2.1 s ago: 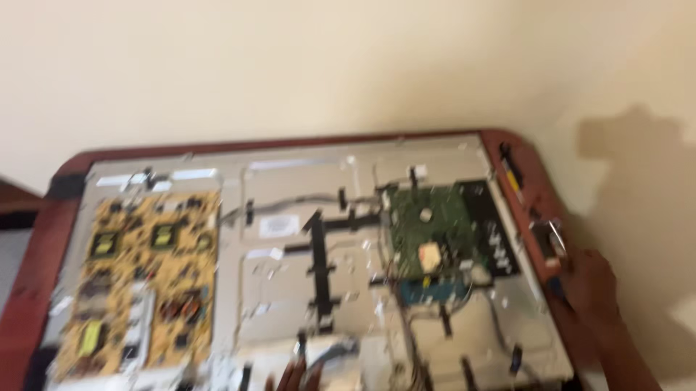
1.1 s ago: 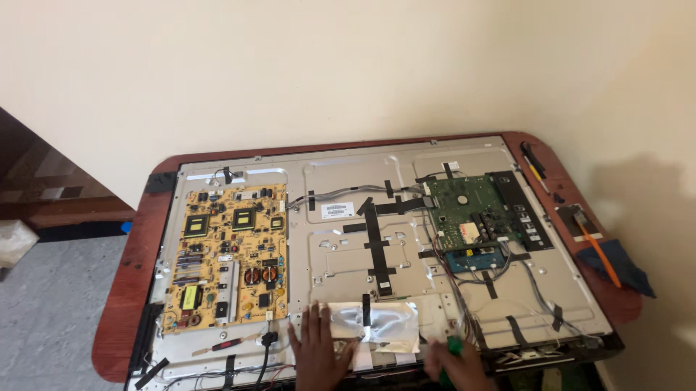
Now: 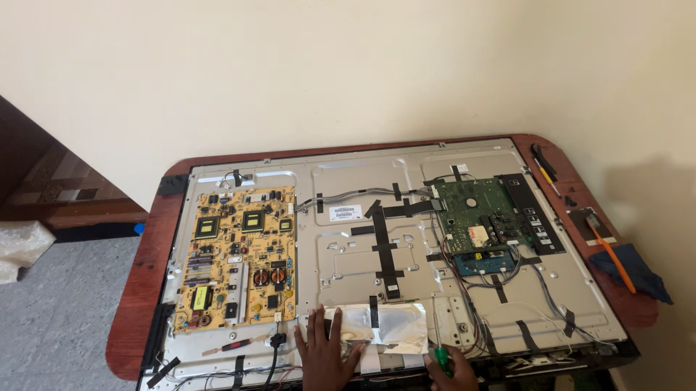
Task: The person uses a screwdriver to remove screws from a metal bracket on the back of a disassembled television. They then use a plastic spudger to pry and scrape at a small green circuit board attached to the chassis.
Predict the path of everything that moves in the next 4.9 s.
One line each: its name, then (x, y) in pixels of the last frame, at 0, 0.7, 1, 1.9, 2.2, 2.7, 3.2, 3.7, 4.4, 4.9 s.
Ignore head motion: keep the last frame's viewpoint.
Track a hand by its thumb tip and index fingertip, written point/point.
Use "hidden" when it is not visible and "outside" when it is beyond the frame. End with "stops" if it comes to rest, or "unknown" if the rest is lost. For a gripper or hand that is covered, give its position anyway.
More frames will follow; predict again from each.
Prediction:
green-handled screwdriver: (440, 350) (409, 323) (407, 321) (402, 315) stops
left hand: (360, 343)/(337, 309) (364, 349)/(342, 313) (360, 345)/(342, 312) (358, 345)/(340, 315) (359, 336)/(341, 306) (357, 342)/(340, 313) (342, 323)/(343, 304) (354, 339)/(340, 314) stops
right hand: (430, 356)/(437, 349) (397, 331)/(406, 317) (397, 328)/(406, 312) (394, 321)/(404, 307) stops

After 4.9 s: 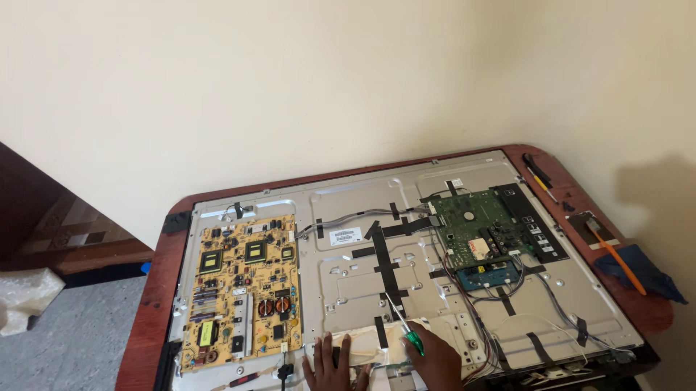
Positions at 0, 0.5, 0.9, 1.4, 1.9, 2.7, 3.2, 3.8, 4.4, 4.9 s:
green-handled screwdriver: (410, 336) (410, 334) (408, 333) (412, 332) (412, 334) (427, 339) (429, 336) (422, 323) (402, 295) hidden
silver foil sheet with black tape: (377, 344) (377, 344) (377, 344) (377, 344) (377, 344) (377, 344) (377, 344) (377, 344) (382, 344) (335, 295)
left hand: (367, 366)/(346, 336) (366, 364)/(346, 337) (365, 365)/(344, 334) (367, 364)/(347, 334) (365, 366)/(344, 335) (393, 345)/(378, 317) (397, 344)/(382, 318) (395, 342)/(381, 318) (394, 344)/(381, 317) (340, 289)/(337, 274)
right hand: (405, 340)/(411, 324) (404, 340)/(410, 324) (403, 338)/(409, 321) (404, 339)/(412, 321) (403, 341)/(411, 322) (432, 355)/(438, 340) (437, 345)/(441, 336) (425, 327)/(432, 325) (408, 299)/(406, 290) (382, 299)/(390, 290)

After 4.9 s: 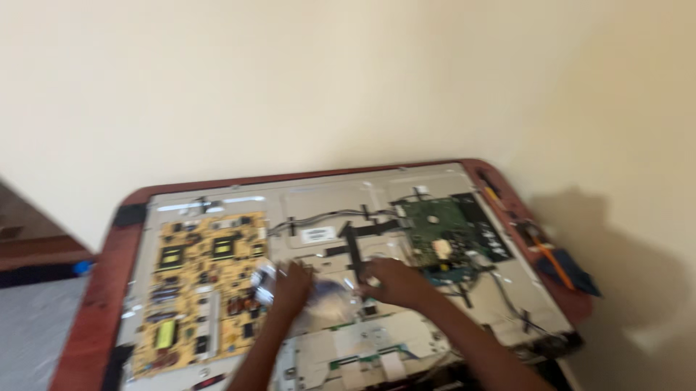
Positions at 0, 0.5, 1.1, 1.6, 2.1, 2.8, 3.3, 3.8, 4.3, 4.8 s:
green-handled screwdriver: hidden hidden (374, 281) (373, 292) (365, 302) (376, 299) (375, 298) (374, 298) (368, 309) hidden
silver foil sheet with black tape: (304, 291) (323, 265) (319, 271) stops
left hand: (311, 285)/(310, 270) (362, 241)/(362, 233) (377, 281)/(380, 272) (376, 281)/(380, 271) (379, 293)/(376, 276) (384, 297)/(392, 277) (394, 290)/(387, 285) (380, 283)/(372, 280) (381, 271)/(362, 279) (389, 260)/(378, 267)
right hand: (361, 291)/(368, 284) (375, 260)/(369, 264) (354, 268)/(356, 269) (358, 291)/(363, 282) (355, 295)/(362, 290) (367, 301)/(365, 295) (362, 294)/(366, 282) (364, 298)/(367, 282) (370, 313)/(367, 298) outside

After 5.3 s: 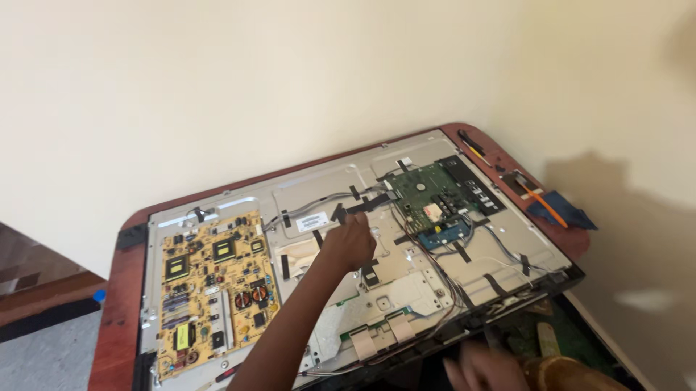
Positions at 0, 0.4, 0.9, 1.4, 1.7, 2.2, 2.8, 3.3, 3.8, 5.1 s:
green-handled screwdriver: hidden hidden (361, 268) (360, 270) (360, 271) (360, 272) (372, 258) (520, 238) hidden (381, 248)
left hand: (376, 235)/(360, 226) (384, 225)/(363, 238) (373, 246)/(358, 246) (364, 259)/(363, 250) (372, 242)/(357, 249) (360, 251)/(352, 246) (352, 282)/(351, 277) (360, 285)/(361, 284) (345, 274)/(341, 284) (368, 262)/(358, 237)
right hand: (455, 351)/(469, 349) (361, 261)/(362, 248) (359, 273)/(354, 259) (363, 271)/(357, 259) (359, 271)/(353, 259) (360, 267)/(353, 252) (368, 265)/(363, 231) (527, 231)/(523, 222) unknown

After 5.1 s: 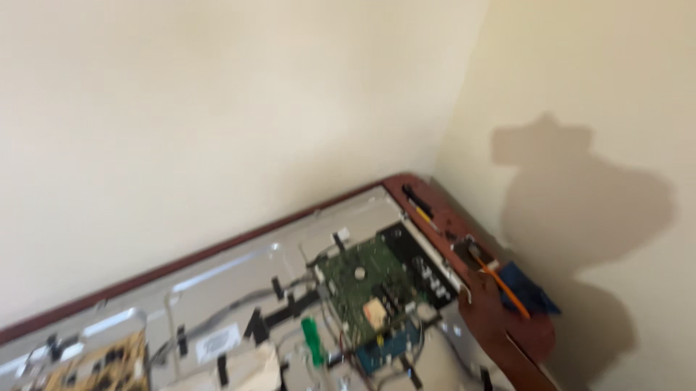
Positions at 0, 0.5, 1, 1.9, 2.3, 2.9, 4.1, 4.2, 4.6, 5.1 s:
green-handled screwdriver: (319, 359) (319, 359) (319, 359) (319, 359) (319, 359) (319, 359) outside outside outside outside
long metal bracket: outside outside outside outside outside outside (232, 370) stops
small yellow screwdriver: (423, 214) (426, 203) (401, 240) outside stops
right hand: (463, 294)/(466, 271) (435, 225)/(433, 219) (402, 262)/(401, 252) outside outside outside outside outside outside outside

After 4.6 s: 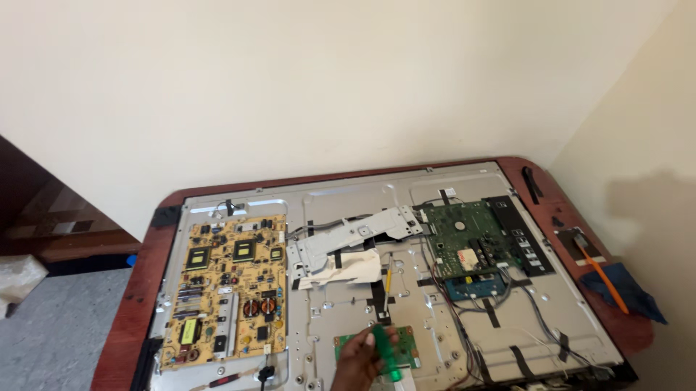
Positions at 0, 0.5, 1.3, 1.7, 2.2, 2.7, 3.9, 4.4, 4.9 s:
green-handled screwdriver: (393, 370) (427, 311) (419, 295) stops
orange plastic brush tool: (605, 278) (605, 278) (605, 278) (614, 250) outside (413, 372) (387, 361) (381, 387) (364, 372)
left hand: (369, 337)/(380, 331) (353, 318)/(351, 312) (351, 292)/(346, 286) (358, 305)/(345, 289) (366, 382)/(364, 371) (365, 376)/(355, 353) (358, 379)/(341, 342) stops
right hand: (429, 345)/(432, 351) (433, 338)/(436, 329) (600, 305)/(612, 295) (587, 287)/(615, 300) outside outside/(426, 368) outside/(404, 368) outside/(393, 379) outside/(381, 377)

